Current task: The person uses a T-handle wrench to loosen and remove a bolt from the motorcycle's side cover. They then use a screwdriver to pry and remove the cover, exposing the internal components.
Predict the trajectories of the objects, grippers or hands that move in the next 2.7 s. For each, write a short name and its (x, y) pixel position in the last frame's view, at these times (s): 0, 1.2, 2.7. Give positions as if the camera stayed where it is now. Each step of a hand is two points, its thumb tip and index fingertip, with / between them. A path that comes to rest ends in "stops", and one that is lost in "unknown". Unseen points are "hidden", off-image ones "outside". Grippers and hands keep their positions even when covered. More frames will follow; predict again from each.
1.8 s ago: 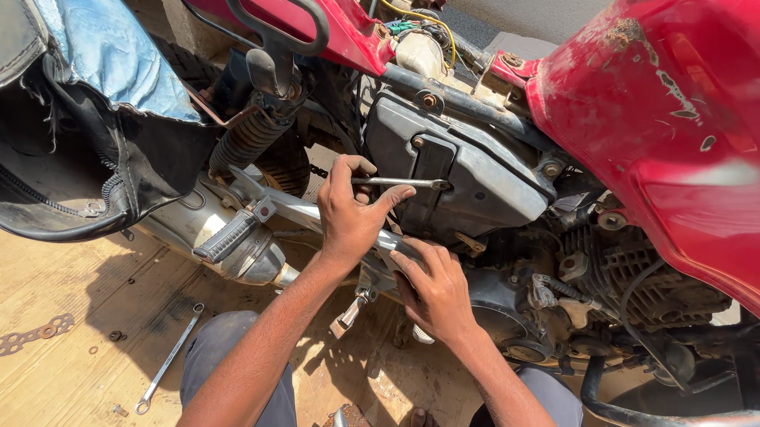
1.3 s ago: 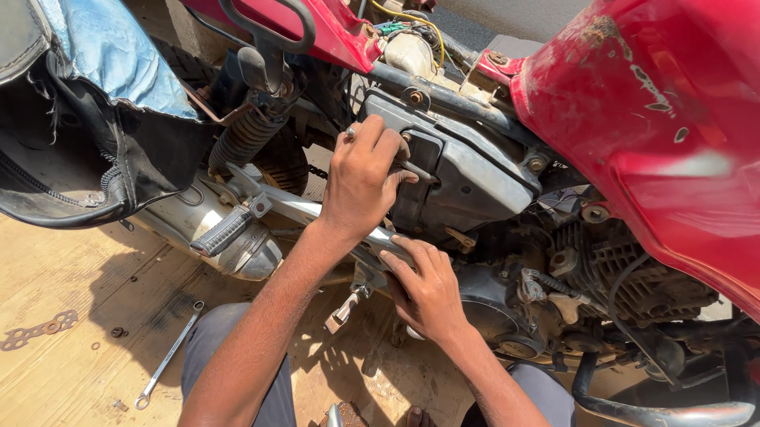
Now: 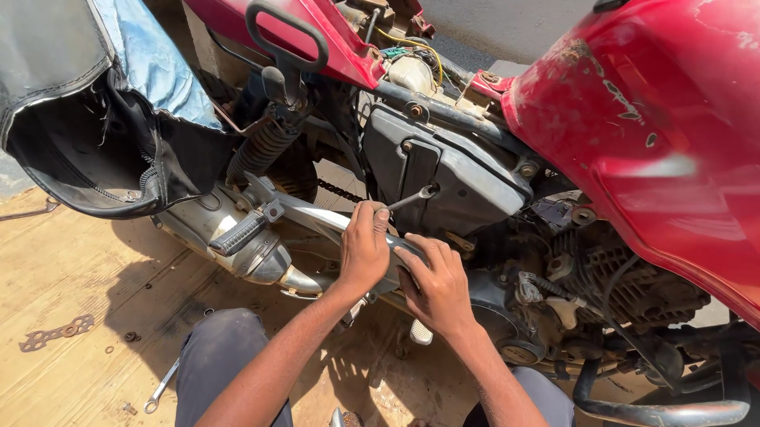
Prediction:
left hand: (383, 209)/(383, 213) (391, 202)/(388, 200) (403, 218)/(404, 221)

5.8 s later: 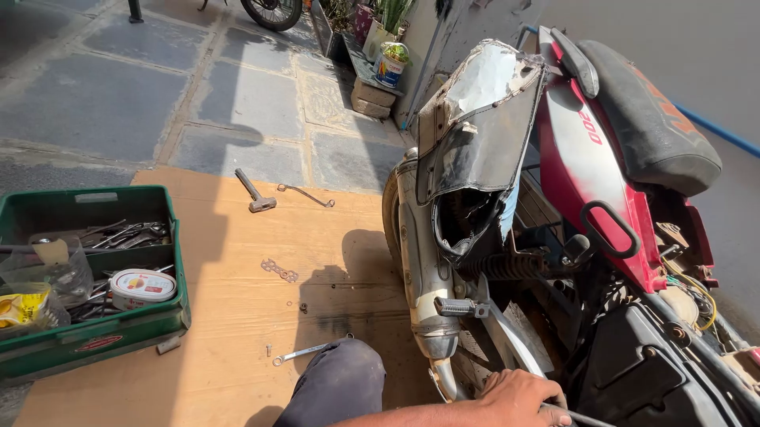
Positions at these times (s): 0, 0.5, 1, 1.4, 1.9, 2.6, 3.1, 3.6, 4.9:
steel combination wrench: (579, 418) (589, 424) (557, 422) (568, 416) (603, 405) (601, 393) (605, 383) (608, 369) (604, 376)
left hand: (565, 422)/(555, 410) outside/(542, 421) (515, 421)/(538, 410) (531, 423)/(531, 413) (566, 410)/(562, 401) (557, 384)/(564, 380) (571, 365)/(564, 364) (583, 346)/(586, 345) (573, 358)/(582, 354)

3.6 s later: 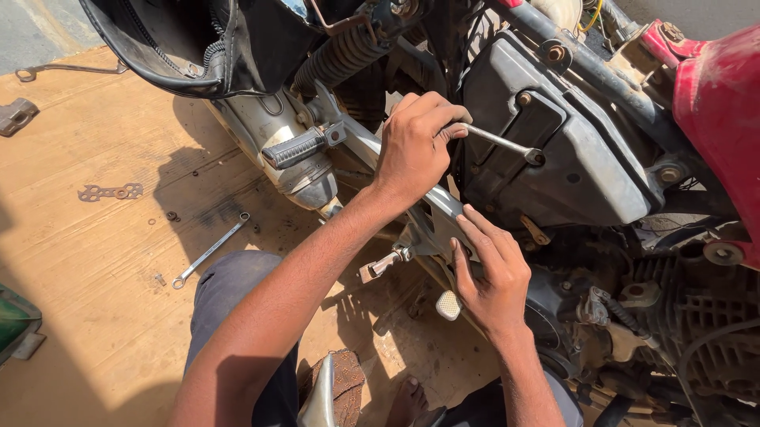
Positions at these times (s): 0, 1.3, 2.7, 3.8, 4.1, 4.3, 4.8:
steel combination wrench: (493, 139) (489, 149) (469, 153) (487, 154) (488, 151) stops
left hand: (461, 124)/(463, 121) (452, 145)/(460, 136) (437, 142)/(443, 135) (448, 158)/(453, 153) (437, 163)/(450, 160) (442, 154)/(456, 153) (453, 156)/(466, 154)
right hand: (455, 241)/(461, 216) (461, 254)/(468, 229) (413, 273)/(406, 242) (427, 268)/(428, 237) (429, 269)/(429, 237) (429, 269)/(429, 237) (420, 272)/(421, 240)

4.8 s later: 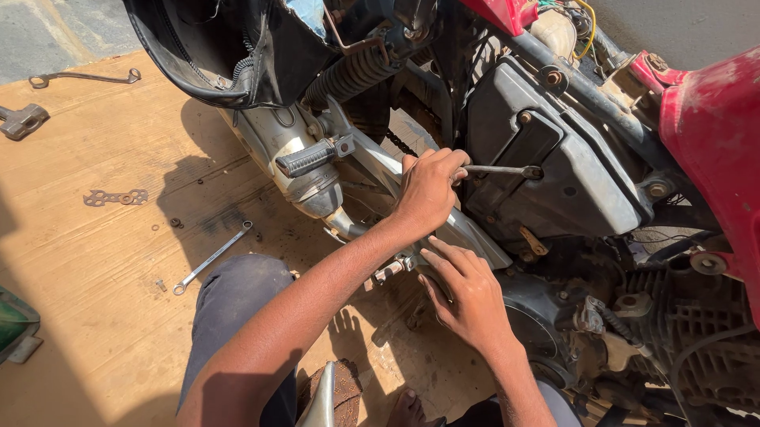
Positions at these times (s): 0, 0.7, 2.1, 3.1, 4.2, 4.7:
steel combination wrench: (489, 168) (501, 152) (492, 163) (517, 143) (498, 172) (500, 153)
left hand: (454, 174)/(465, 172) (471, 137)/(487, 130) (452, 160)/(465, 154) (503, 123)/(496, 128) (467, 174)/(472, 173) (471, 135)/(484, 129)
right hand: (424, 281)/(425, 251) (423, 290)/(422, 257) (422, 283)/(422, 252) (407, 293)/(397, 259) (414, 291)/(407, 257) (413, 293)/(407, 260)

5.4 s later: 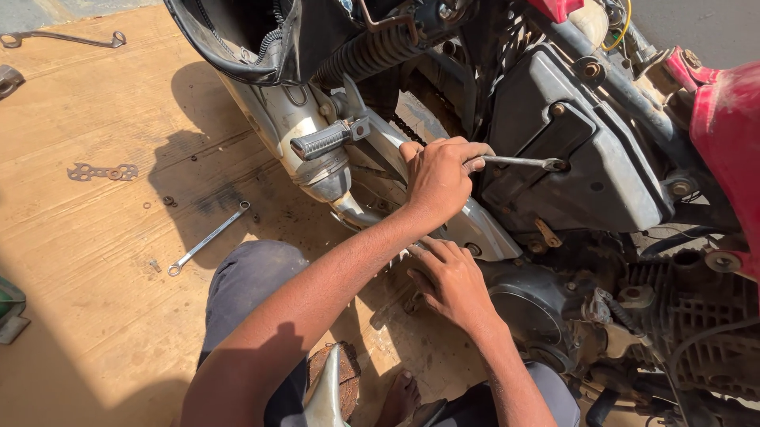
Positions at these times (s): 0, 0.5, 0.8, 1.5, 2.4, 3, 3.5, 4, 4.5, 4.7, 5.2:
steel combination wrench: (513, 160) (516, 157) (517, 151) (516, 151) (507, 164) (500, 173) (511, 183) (514, 176) stops
left hand: (476, 158)/(488, 157) (485, 154)/(489, 150) (478, 144)/(490, 140) (481, 142)/(488, 146) (564, 130)/(562, 135) (482, 162)/(485, 162) (480, 179)/(473, 184) (480, 180)/(469, 180) (469, 184)/(464, 189) (476, 180)/(463, 184) (457, 179)/(442, 185)
right hand: (415, 278)/(411, 246) (416, 281)/(411, 249) (415, 281)/(410, 248) (417, 281)/(411, 247) (413, 289)/(407, 256) (471, 232)/(466, 219) (504, 181)/(485, 179) (516, 173)/(494, 173) (512, 173)/(490, 174) (515, 172)/(494, 174) (520, 166)/(495, 168)

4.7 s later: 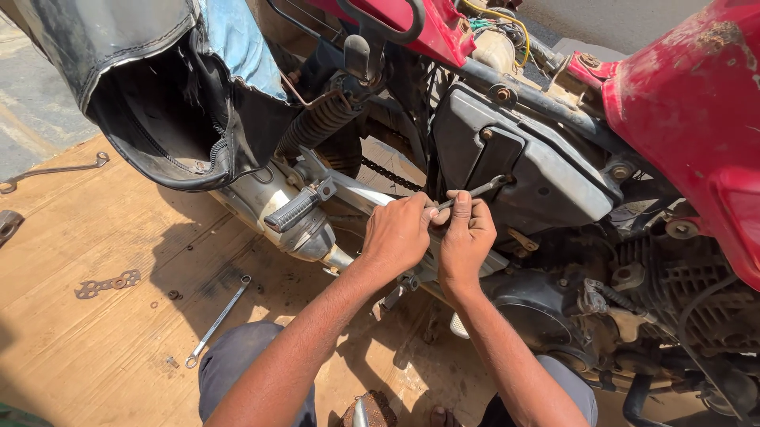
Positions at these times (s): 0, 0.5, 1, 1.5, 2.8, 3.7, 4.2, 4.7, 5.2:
steel combination wrench: (469, 193) (463, 194) (464, 190) (460, 184) (476, 156) (451, 195) stops
left hand: (432, 209)/(422, 215) (416, 212)/(405, 220) (414, 205)/(400, 210) (423, 191)/(405, 203) (478, 144)/(473, 121) (401, 210)/(393, 215) (394, 221)/(398, 216) (410, 214)/(406, 220) (415, 212)/(403, 217)
right hand: (463, 194)/(448, 199) (464, 189)/(445, 195) (465, 187)/(439, 189) (466, 181)/(434, 189) (453, 195)/(439, 208) (459, 185)/(442, 189) (461, 186)/(440, 188) (460, 183)/(443, 199) (454, 184)/(436, 217)

